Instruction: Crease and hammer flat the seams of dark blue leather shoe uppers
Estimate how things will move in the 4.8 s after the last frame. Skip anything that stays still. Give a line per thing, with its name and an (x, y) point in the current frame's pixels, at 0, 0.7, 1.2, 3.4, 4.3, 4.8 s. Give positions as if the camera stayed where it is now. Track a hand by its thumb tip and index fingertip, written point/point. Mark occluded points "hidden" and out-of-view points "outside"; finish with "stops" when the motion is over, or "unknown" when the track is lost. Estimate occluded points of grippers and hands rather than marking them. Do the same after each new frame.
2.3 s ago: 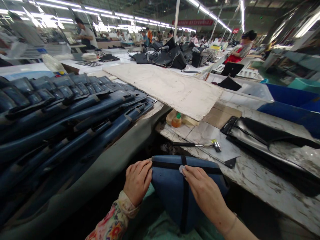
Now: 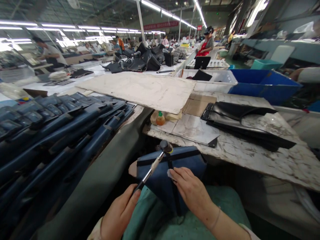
small black-handled mallet: (151, 171) (166, 168) (174, 166) (202, 135) (210, 140) (210, 140)
dark blue leather shoe upper: (171, 175) (171, 173) (169, 174) hidden (141, 158) outside
small white-tipped creasing tool: (170, 173) (171, 173) hidden hidden (154, 128) hidden
left hand: (139, 190)/(142, 188) (152, 184)/(154, 182) (161, 180)/(160, 185) unknown
right hand: (179, 179)/(169, 171) (180, 181)/(170, 172) (180, 182)/(171, 172) (197, 140)/(200, 147) (142, 145)/(159, 143) unknown

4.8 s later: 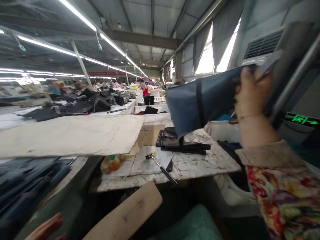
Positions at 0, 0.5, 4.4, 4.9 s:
dark blue leather shoe upper: hidden hidden (115, 216) (128, 230)
small white-tipped creasing tool: (267, 65) hidden (140, 162) (151, 164)
right hand: (241, 73)/(242, 71) (177, 174)/(176, 171) (135, 171)/(143, 169) (149, 168)/(149, 168)

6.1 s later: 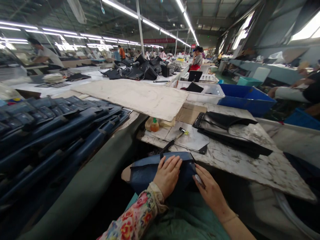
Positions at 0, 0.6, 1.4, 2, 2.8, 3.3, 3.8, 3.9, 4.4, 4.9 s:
dark blue leather shoe upper: (161, 173) (159, 174) (160, 171) (159, 173) (160, 178) (160, 181) (160, 180) (161, 179) (159, 173) (160, 173)
small white-tipped creasing tool: (198, 179) (196, 182) (203, 170) (182, 163) (164, 166) (163, 168) (164, 167) (163, 168) (161, 167) (161, 164)
left hand: (178, 171)/(183, 161) (176, 171)/(179, 164) (190, 169)/(193, 163) (175, 172)/(180, 164) (156, 183)/(160, 171) (153, 183)/(155, 170) (155, 173)/(157, 168) (156, 173)/(159, 169) (156, 175)/(161, 168) (157, 177)/(160, 168)
right hand: (195, 178)/(192, 167) (196, 180)/(191, 167) (201, 172)/(201, 159) (187, 170)/(180, 163) (169, 172)/(164, 165) (168, 172)/(163, 168) (168, 171)/(163, 168) (167, 171)/(162, 169) (165, 170)/(159, 167) (168, 169)/(161, 163)

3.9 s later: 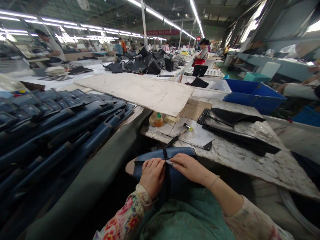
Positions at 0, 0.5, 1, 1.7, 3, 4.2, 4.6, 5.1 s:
small black-handled mallet: (177, 137) (177, 137) (177, 137) (177, 137) (177, 137) (159, 140) (144, 167) (146, 172)
dark blue leather shoe upper: (167, 173) (165, 167) (166, 167) (165, 172) (168, 171) stops
small white-tipped creasing tool: (170, 162) (167, 161) (167, 158) (160, 159) (168, 164) (172, 168) stops
left hand: (163, 167)/(165, 163) (162, 169)/(167, 163) (163, 171)/(166, 162) (150, 173)/(154, 163) (137, 166)/(140, 165) (159, 155)/(157, 154) (137, 194)/(138, 182) (137, 192)/(139, 183)
right hand: (173, 166)/(168, 163) (171, 165)/(165, 161) (174, 164)/(167, 157) (165, 165)/(157, 160) (177, 172)/(166, 164) (179, 176)/(171, 168) (181, 179)/(173, 171) (181, 179)/(173, 171)

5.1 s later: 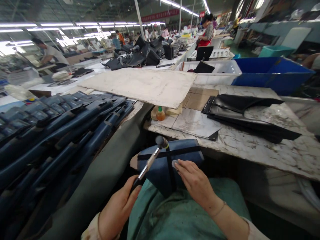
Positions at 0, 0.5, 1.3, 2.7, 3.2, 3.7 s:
small black-handled mallet: (148, 166) (159, 165) (180, 160) (132, 152) (137, 98) (143, 102)
small white-tipped creasing tool: (175, 164) (175, 164) hidden (177, 167) (194, 161) (200, 146)
left hand: (140, 185)/(142, 177) (150, 182)/(152, 175) (169, 173)/(168, 171) (127, 167)/(128, 161) (138, 111)/(136, 108) (140, 115)/(139, 111)
right hand: (183, 172)/(174, 164) (183, 172)/(174, 164) (183, 173)/(175, 165) (184, 174)/(178, 162) (196, 168)/(194, 155) (197, 150)/(196, 143)

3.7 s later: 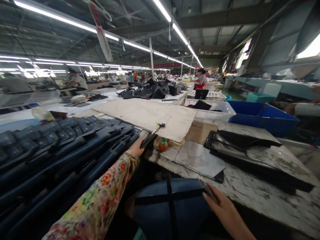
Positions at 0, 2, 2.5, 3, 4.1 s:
dark blue leather shoe upper: hidden hidden hidden (175, 158) (178, 212)
small white-tipped creasing tool: (207, 190) hidden hidden (257, 148) (211, 175)

